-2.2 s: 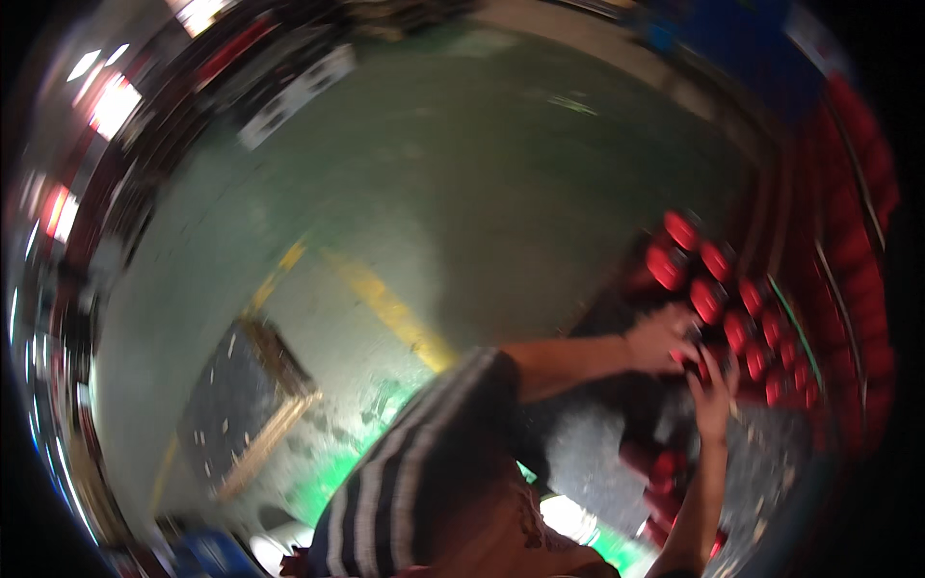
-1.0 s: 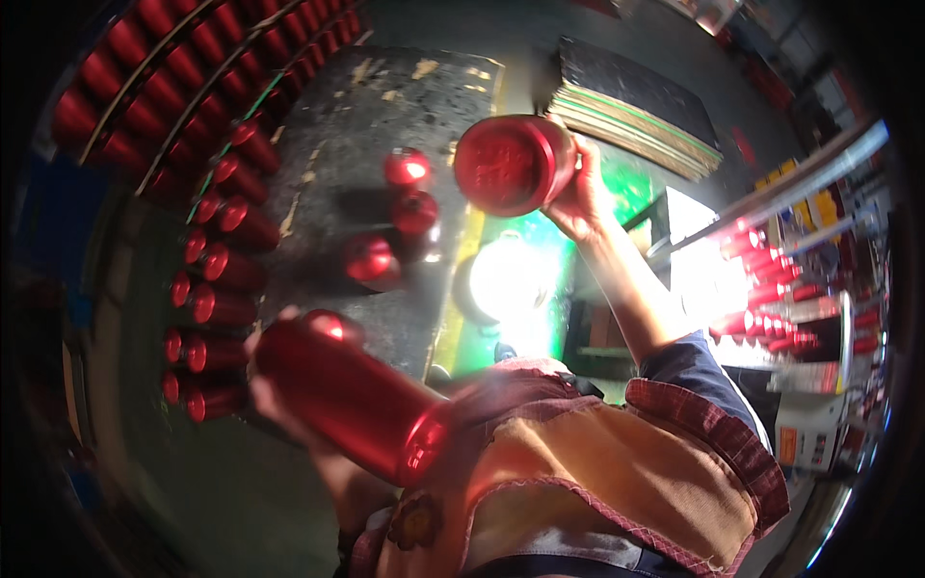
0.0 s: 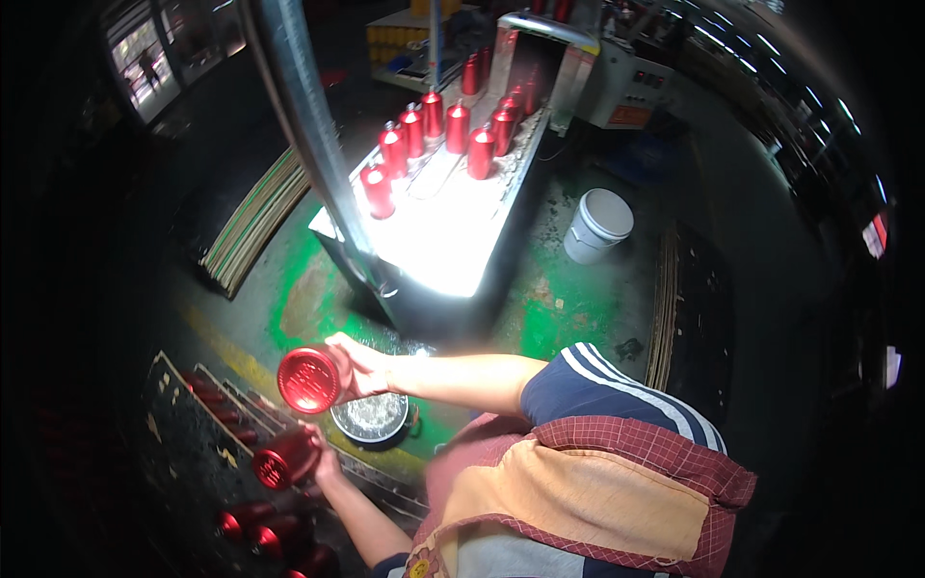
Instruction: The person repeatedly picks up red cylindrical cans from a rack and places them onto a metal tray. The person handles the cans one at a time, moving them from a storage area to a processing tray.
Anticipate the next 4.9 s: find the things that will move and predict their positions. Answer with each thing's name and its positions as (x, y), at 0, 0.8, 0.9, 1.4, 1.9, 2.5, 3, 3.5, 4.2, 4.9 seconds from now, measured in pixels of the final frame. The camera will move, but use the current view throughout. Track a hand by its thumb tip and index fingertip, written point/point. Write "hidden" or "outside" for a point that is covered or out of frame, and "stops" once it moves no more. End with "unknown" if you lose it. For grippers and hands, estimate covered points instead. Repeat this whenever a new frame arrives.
red metal can: (286, 457) (508, 163) (494, 140) (481, 129) (514, 82) (514, 82) (514, 82) (514, 82) hidden hidden
red metal can: (315, 379) (588, 190) (583, 165) (501, 119) (526, 74) (526, 74) (526, 74) (526, 74) hidden hidden
red metal can: (457, 127) (457, 127) (457, 127) (457, 127) (443, 126) (389, 137) (402, 126) (432, 106) hidden hidden
left hand: (288, 456)/(292, 429) (469, 183)/(457, 171) (482, 164)/(473, 150) (478, 143)/(470, 128) (441, 122)/(434, 117) (415, 115)/(400, 104) (398, 127)/(385, 125) (459, 175)/(455, 171) (552, 304)/(539, 302) outside
right hand: (329, 340)/(309, 363) (605, 191)/(594, 187) (599, 169)/(594, 162) (495, 141)/(489, 126) (521, 130)/(517, 113) (572, 143)/(568, 132) (581, 150)/(577, 140) (556, 174)/(552, 168) (558, 316)/(549, 320) outside

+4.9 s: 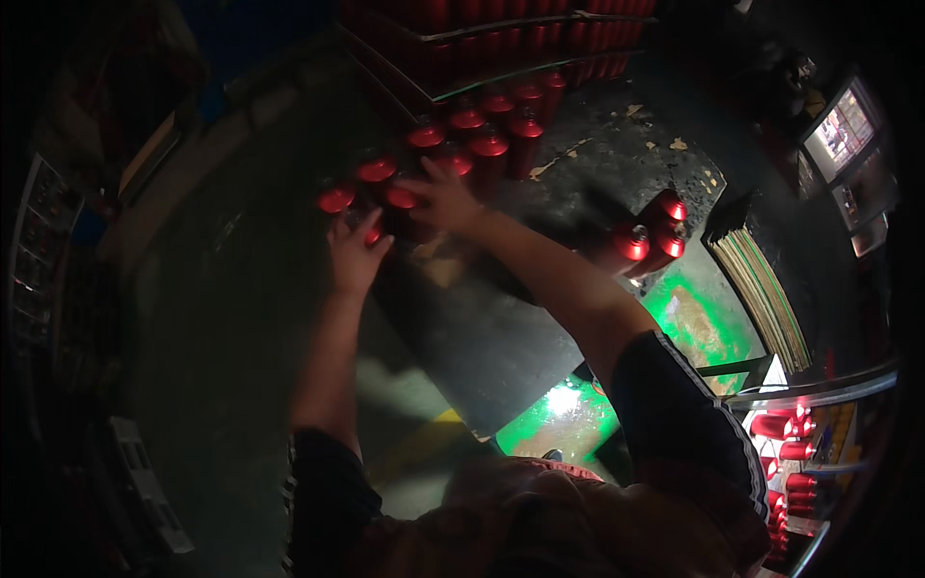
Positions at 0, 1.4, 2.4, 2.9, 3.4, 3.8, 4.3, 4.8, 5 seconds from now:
red metal can: (370, 231) (647, 283) (698, 263) (699, 297) (762, 426) (781, 434) (783, 464) (787, 477) (797, 482)
red metal can: (408, 199) (732, 265) (765, 313) (772, 371) (745, 511) (741, 528) (784, 474) (780, 472) (790, 480)
red metal can: hidden hidden (726, 428) (726, 428) (726, 428) (726, 428) (726, 428) (726, 428) (757, 461)
left hand: (385, 241)/(374, 210) (594, 219)/(612, 228) (654, 288)/(651, 277) (643, 273)/(651, 292) (736, 352)/(735, 345) (748, 406)/(760, 396) (726, 450)/(739, 443) (732, 459)/(746, 455) (741, 455)/(757, 452)
right hand: (418, 218)/(398, 187) (718, 254)/(699, 241) (732, 315)/(727, 298) (735, 365)/(735, 351) (717, 510)/(720, 495) (710, 540)/(715, 539) (742, 454)/(756, 448) (745, 449)/(754, 443) (763, 462)/(774, 462)

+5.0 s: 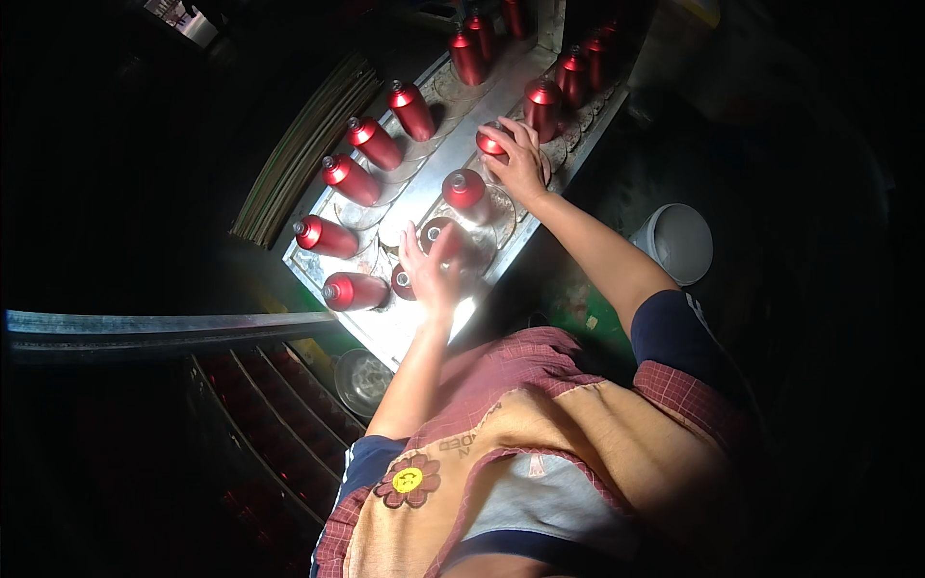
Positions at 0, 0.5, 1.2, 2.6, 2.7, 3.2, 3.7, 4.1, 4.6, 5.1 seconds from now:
red metal can: (442, 240) (442, 240) (479, 227) (539, 194) (539, 194) hidden hidden hidden hidden hidden
red metal can: (465, 195) (465, 195) (513, 177) (579, 152) (579, 152) hidden hidden hidden hidden hidden
red metal can: (496, 146) (512, 133) (607, 130) (607, 130) (607, 130) hidden hidden hidden hidden hidden
left hand: (453, 262)/(446, 230) (432, 263)/(421, 248) (495, 224)/(465, 204) (519, 387)/(513, 377) (505, 410)/(496, 398) (416, 525)/(406, 516) outside outside outside outside
right hand: (482, 167)/(481, 139) (506, 121)/(511, 105) (510, 168)/(513, 154) (482, 380)/(474, 383) (472, 409)/(465, 412) (398, 531)/(396, 530) outside (324, 565)/(310, 569) (322, 571)/(309, 573) (327, 577)/outside

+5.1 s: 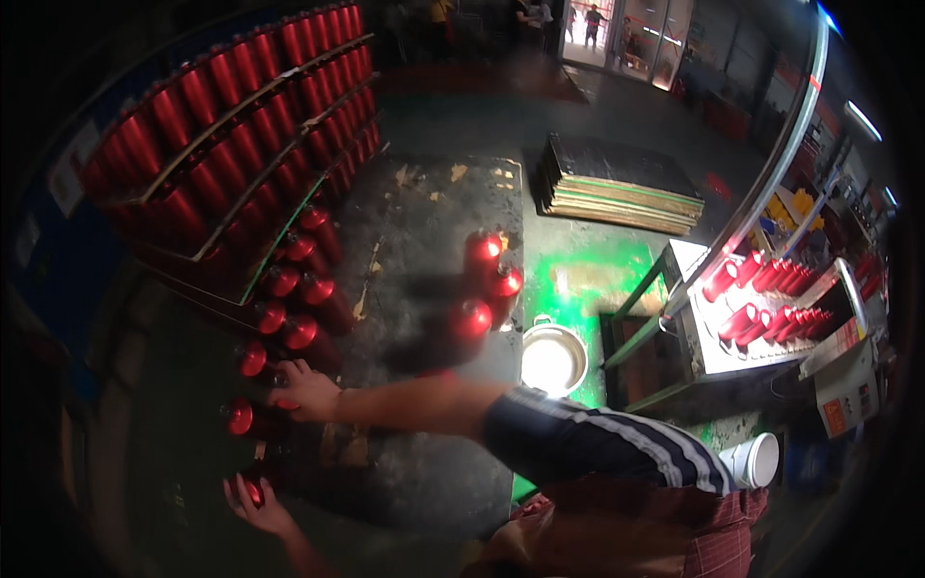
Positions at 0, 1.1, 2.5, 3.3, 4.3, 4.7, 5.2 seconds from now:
red metal can: (254, 488) (473, 361) (627, 321) (708, 324) (721, 340) (712, 313) (734, 313)
red metal can: (288, 393) (676, 279) (778, 299) (787, 303) (789, 309) (787, 294) (806, 298)
left hand: (254, 483)/(233, 476) (597, 320)/(613, 298) (735, 250)/(729, 254) (782, 308)/(786, 299) (785, 315)/(784, 309) (784, 304)/(784, 291) (797, 325)/(796, 323)
right hand: (295, 417)/(268, 401) (702, 274)/(679, 269) (770, 301)/(772, 289) (781, 301)/(784, 298) (797, 307)/(803, 309) (784, 290)/(786, 287) (798, 303)/(804, 303)

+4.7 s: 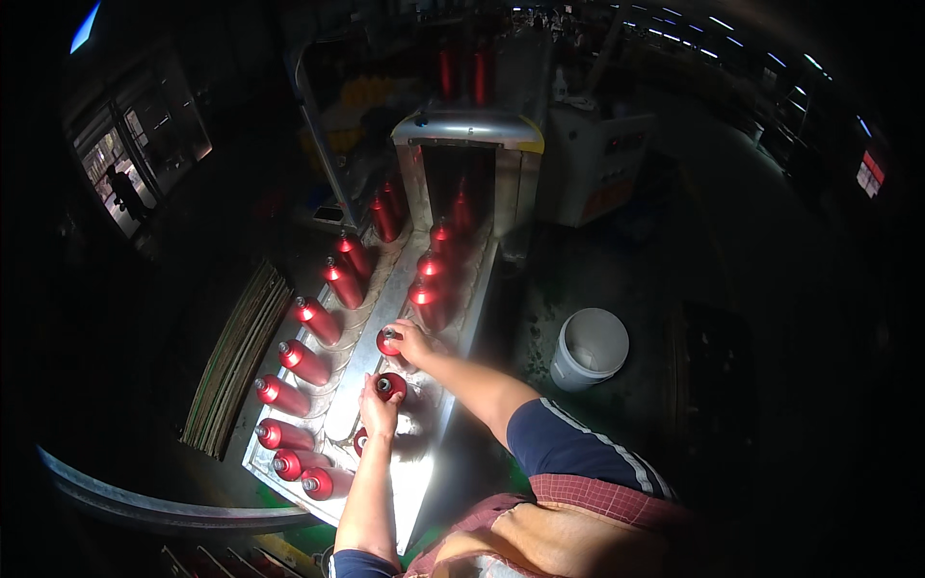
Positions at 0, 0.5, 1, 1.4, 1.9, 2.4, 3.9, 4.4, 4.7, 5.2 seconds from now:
red metal can: (390, 389) (408, 344) (408, 344) hidden hidden hidden hidden hidden hidden hidden
red metal can: (395, 344) (421, 310) (403, 389) hidden hidden hidden hidden hidden hidden hidden
left hand: (398, 394)/(379, 375) (430, 461)/(428, 448) outside/(413, 572) outside outside unknown
right hand: (387, 343)/(387, 326) (424, 317)/(434, 297) (475, 469)/(479, 453) (440, 551)/(434, 541) outside unknown

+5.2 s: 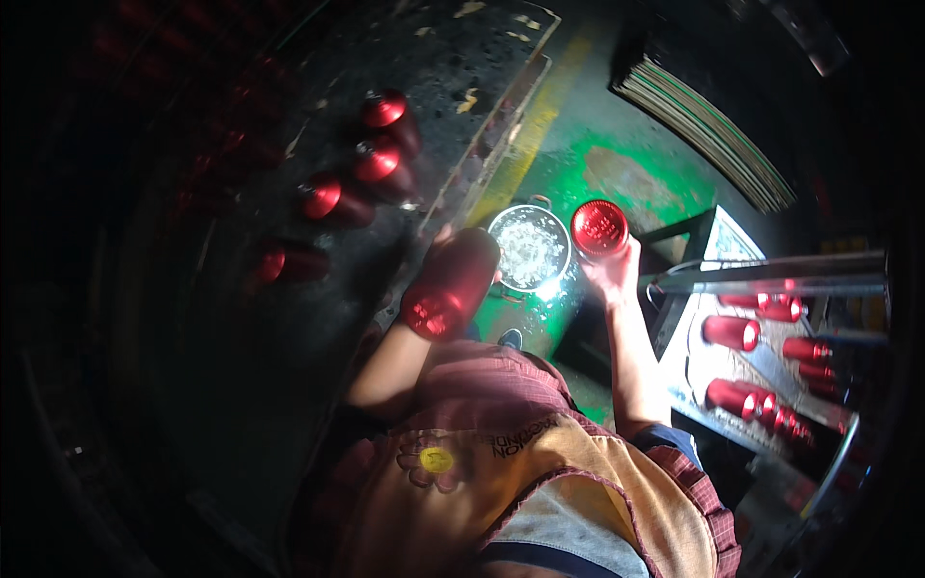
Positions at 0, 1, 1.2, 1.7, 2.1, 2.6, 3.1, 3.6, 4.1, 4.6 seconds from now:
red metal can: (451, 283) (211, 249) (211, 246) (215, 249) (215, 249) hidden hidden hidden hidden hidden
red metal can: (600, 231) (278, 129) (284, 127) (281, 126) (281, 126) hidden hidden hidden hidden hidden
red metal can: (209, 194) (209, 194) (209, 194) (209, 192) (196, 213) (191, 272) (421, 194) (461, 161) (533, 182) (708, 330)
red metal can: (266, 135) (266, 135) (266, 135) (267, 135) (261, 136) (337, 84) (545, 130) (573, 141) (639, 238) (668, 450)
left hand: (463, 234)/(493, 247) (215, 252)/(202, 236) (219, 259)/(205, 240) (184, 192)/(172, 178) (174, 202)/(162, 191) (109, 297)/(104, 263) (449, 187)/(489, 184) (484, 174)/(502, 174) (639, 249)/(652, 263) (756, 411)/(755, 408)
right hand: (629, 232)/(605, 218) (259, 154)/(240, 140) (267, 153)/(247, 137) (217, 164)/(202, 150) (217, 151)/(204, 137) (295, 36)/(309, 4) (627, 168)/(596, 157) (636, 182)/(601, 152) (729, 339)/(714, 309) (687, 525)/(692, 512)

